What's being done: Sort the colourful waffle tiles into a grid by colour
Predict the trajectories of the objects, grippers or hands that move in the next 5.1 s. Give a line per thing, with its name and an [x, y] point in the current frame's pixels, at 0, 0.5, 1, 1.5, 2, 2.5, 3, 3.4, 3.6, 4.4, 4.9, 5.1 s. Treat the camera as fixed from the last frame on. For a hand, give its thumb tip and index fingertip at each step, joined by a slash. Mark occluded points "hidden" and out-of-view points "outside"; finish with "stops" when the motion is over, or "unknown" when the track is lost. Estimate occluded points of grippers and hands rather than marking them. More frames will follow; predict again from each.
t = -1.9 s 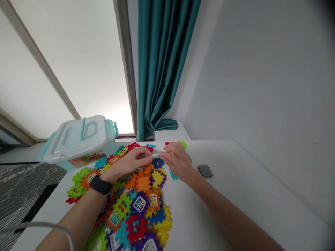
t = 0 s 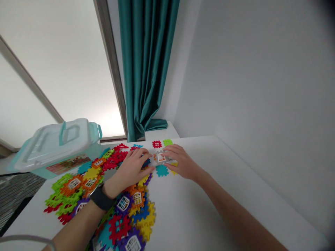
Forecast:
grey waffle tile with white window: [161, 158] [172, 155] [171, 155] [171, 154] [171, 155] [169, 155] [169, 155] [169, 155] [169, 155] hidden hidden hidden
left hand: [153, 168]/[153, 160] [154, 175]/[154, 173] [152, 175]/[153, 173] [152, 176]/[153, 173] [153, 176]/[154, 173] [144, 168]/[145, 164] [136, 164]/[138, 162] [138, 166]/[140, 163] [138, 166]/[141, 163] [142, 166]/[139, 153] [141, 163]/[141, 150] [139, 162]/[141, 149]
right hand: [165, 164]/[161, 157] [175, 159]/[174, 156] [175, 160]/[173, 155] [175, 160]/[173, 155] [175, 160]/[173, 155] [165, 160]/[162, 158] [149, 163]/[143, 161] [150, 163]/[143, 161] [150, 163]/[143, 161] [151, 161]/[146, 157] stops

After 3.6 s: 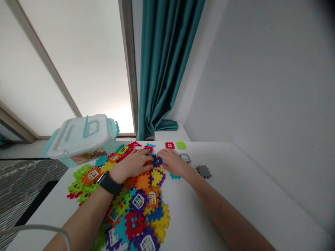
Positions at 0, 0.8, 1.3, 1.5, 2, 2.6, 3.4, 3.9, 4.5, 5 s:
blue waffle tile with four holes: [157, 160] [158, 158] [158, 156] [158, 155] [159, 153] [160, 156] [160, 156] [162, 154] [162, 155] [159, 152]
left hand: [152, 166]/[154, 163] [157, 166]/[154, 153] [156, 163]/[157, 150] [154, 162]/[157, 149] [154, 159]/[157, 150] [156, 154]/[154, 159] [156, 162]/[157, 150] [156, 160]/[155, 155] [154, 162]/[158, 150] [152, 158]/[156, 147]
right hand: [163, 164]/[157, 161] [166, 162]/[162, 158] [164, 163]/[161, 157] [165, 163]/[162, 157] [166, 159]/[161, 156] [165, 153]/[161, 151] [164, 153]/[164, 151] [165, 153]/[165, 149] [164, 155]/[162, 149] [163, 159]/[160, 151]

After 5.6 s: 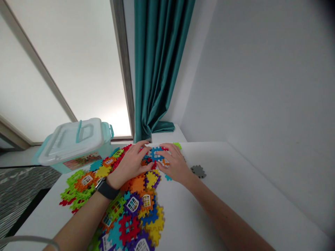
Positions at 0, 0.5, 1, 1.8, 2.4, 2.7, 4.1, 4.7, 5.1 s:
blue waffle tile with four holes: [157, 154] [164, 153] [186, 149] [188, 147] [188, 146] [188, 146] [184, 150] stops
left hand: [151, 162]/[152, 151] [153, 163]/[154, 155] [158, 179]/[160, 172] [157, 180]/[160, 173] [157, 180]/[160, 173] [157, 180]/[161, 173] [121, 186]/[125, 184] [110, 180]/[113, 176] [116, 183]/[118, 176]
right hand: [159, 160]/[155, 155] [166, 160]/[162, 153] [187, 154]/[185, 150] [189, 151]/[186, 148] [188, 150]/[185, 147] [189, 150]/[185, 147] [146, 180]/[141, 179] [143, 186]/[137, 181] [142, 187]/[137, 183]

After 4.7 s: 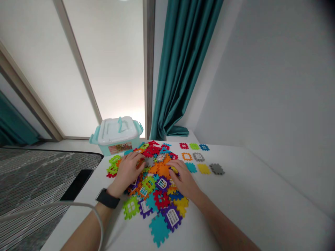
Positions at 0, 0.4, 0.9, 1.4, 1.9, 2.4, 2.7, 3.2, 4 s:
solid grey waffle tile: [148, 162] [148, 162] [150, 161] [164, 168] [163, 170] [163, 171] [162, 171] stops
left hand: [143, 164]/[145, 161] [147, 167]/[148, 162] [149, 165]/[149, 159] [161, 175]/[160, 167] [159, 178]/[160, 162] [159, 178]/[158, 165] [159, 178]/[158, 167] [157, 179]/[156, 170] [160, 182]/[156, 169]
right hand: [171, 171]/[166, 167] [170, 172]/[165, 168] [170, 173]/[164, 169] [165, 178]/[167, 160] [166, 179]/[166, 163] [165, 179]/[165, 164] [166, 179]/[165, 164] [168, 178]/[165, 165] [168, 181]/[163, 166]

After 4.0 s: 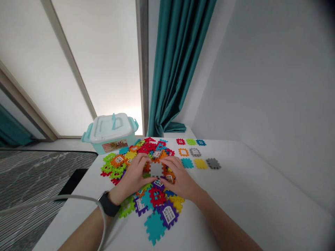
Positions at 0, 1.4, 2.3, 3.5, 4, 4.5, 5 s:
solid grey waffle tile: [156, 169] [160, 169] [161, 167] [161, 167] [162, 167] [183, 171] [219, 165]
left hand: [155, 178]/[152, 166] [153, 166]/[153, 170] [154, 167]/[156, 168] [158, 175]/[155, 162] [159, 175]/[156, 162] [178, 180]/[176, 167] [202, 193]/[204, 188]
right hand: [163, 178]/[159, 163] [165, 170]/[165, 173] [169, 167]/[166, 167] [161, 175]/[160, 162] [164, 174]/[162, 161] [185, 178]/[183, 168] [221, 174]/[219, 167]

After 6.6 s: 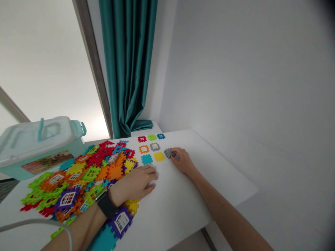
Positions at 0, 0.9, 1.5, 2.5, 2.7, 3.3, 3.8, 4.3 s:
left hand: [154, 186]/[158, 184] [151, 183]/[154, 180] [112, 174]/[117, 172] [108, 179]/[110, 167] [109, 180]/[111, 166] [105, 176]/[108, 170] [99, 169]/[100, 173] [103, 175]/[106, 176]
right hand: [173, 158]/[171, 153] [172, 159]/[169, 156] [135, 169]/[130, 168] [123, 170]/[120, 167] [123, 170]/[120, 167] [122, 168]/[120, 170] [119, 170]/[118, 171] [117, 172]/[116, 171]

